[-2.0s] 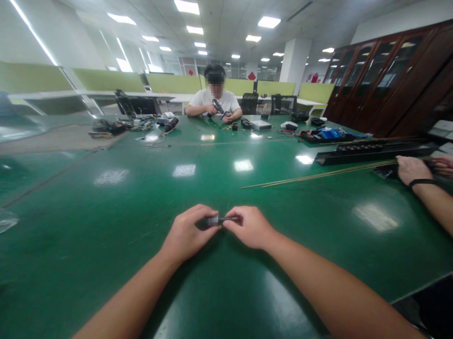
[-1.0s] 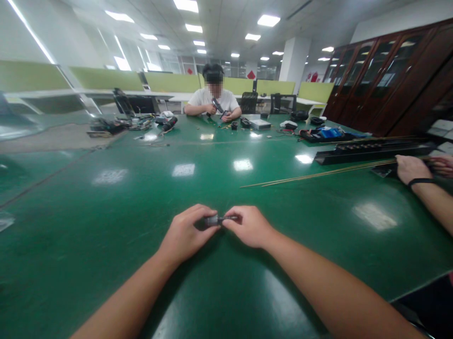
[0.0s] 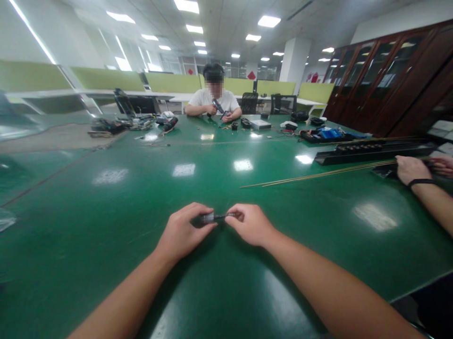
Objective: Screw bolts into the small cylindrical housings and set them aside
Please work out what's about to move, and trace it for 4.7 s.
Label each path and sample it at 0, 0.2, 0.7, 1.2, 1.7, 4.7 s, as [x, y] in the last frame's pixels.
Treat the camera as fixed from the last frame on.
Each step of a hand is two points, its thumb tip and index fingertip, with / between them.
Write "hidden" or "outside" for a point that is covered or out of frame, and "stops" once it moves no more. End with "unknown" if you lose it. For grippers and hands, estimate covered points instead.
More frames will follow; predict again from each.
cylindrical metal housing with bolt: [209, 218] [209, 217] [203, 215] [201, 214] [194, 206] hidden
left hand: [215, 223]/[213, 215] [214, 223]/[212, 215] [210, 220]/[207, 211] [209, 218]/[204, 210] [206, 207]/[199, 197] unknown
right hand: [227, 218]/[226, 219] [227, 218]/[226, 219] [228, 216]/[228, 217] [226, 220]/[225, 219] [225, 221]/[224, 219] [213, 241]/[215, 238]

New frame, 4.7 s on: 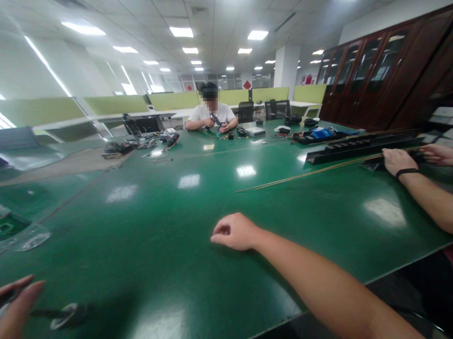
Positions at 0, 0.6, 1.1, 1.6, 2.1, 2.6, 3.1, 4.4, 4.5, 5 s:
cylindrical metal housing with bolt: [67, 316] [67, 316] [114, 267] [143, 236] [209, 231] [211, 231] [211, 229] stops
right hand: [211, 240]/[213, 238] [211, 241]/[213, 238] [212, 241]/[214, 238] [213, 239]/[215, 237] [226, 229]/[221, 224] [224, 231]/[221, 226] stops

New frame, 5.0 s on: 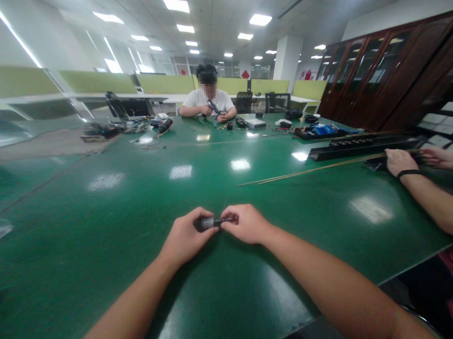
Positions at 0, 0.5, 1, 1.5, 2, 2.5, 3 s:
cylindrical metal housing with bolt: [208, 223] [207, 223] [207, 223] [208, 224] [208, 223] [205, 222] [197, 215]
left hand: [217, 227]/[213, 221] [215, 227]/[213, 221] [216, 227]/[213, 221] [216, 228]/[213, 222] [216, 228]/[213, 222] [213, 225]/[209, 219] [208, 217]/[200, 210]
right hand: [223, 225]/[221, 221] [224, 226]/[222, 223] [223, 225]/[222, 223] [223, 226]/[221, 223] [223, 226]/[221, 223] [223, 225]/[221, 223] [224, 212]/[228, 222]

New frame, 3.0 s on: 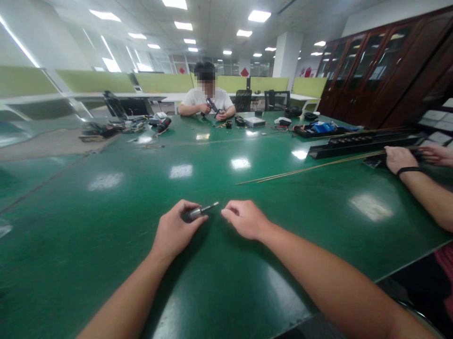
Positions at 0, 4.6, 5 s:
cylindrical metal housing with bolt: hidden [107, 247] [205, 223]
left hand: [206, 216]/[198, 209] [134, 241]/[121, 232] [204, 228]/[208, 219]
right hand: [222, 211]/[226, 221] [207, 278]/[208, 261] [218, 239]/[225, 231]

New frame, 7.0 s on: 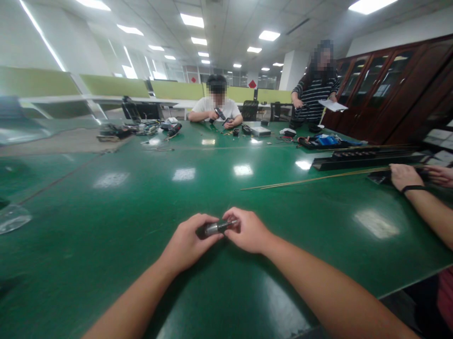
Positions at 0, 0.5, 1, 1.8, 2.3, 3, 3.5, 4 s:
cylindrical metal housing with bolt: [212, 229] [213, 228] [212, 228] [210, 228] [210, 227] [208, 225] [207, 224] [205, 223]
left hand: [220, 234]/[219, 225] [220, 234]/[218, 218] [220, 235]/[218, 225] [218, 234]/[217, 224] [217, 234]/[215, 224] [216, 232]/[213, 221] [215, 230]/[212, 220] [213, 229]/[210, 217]

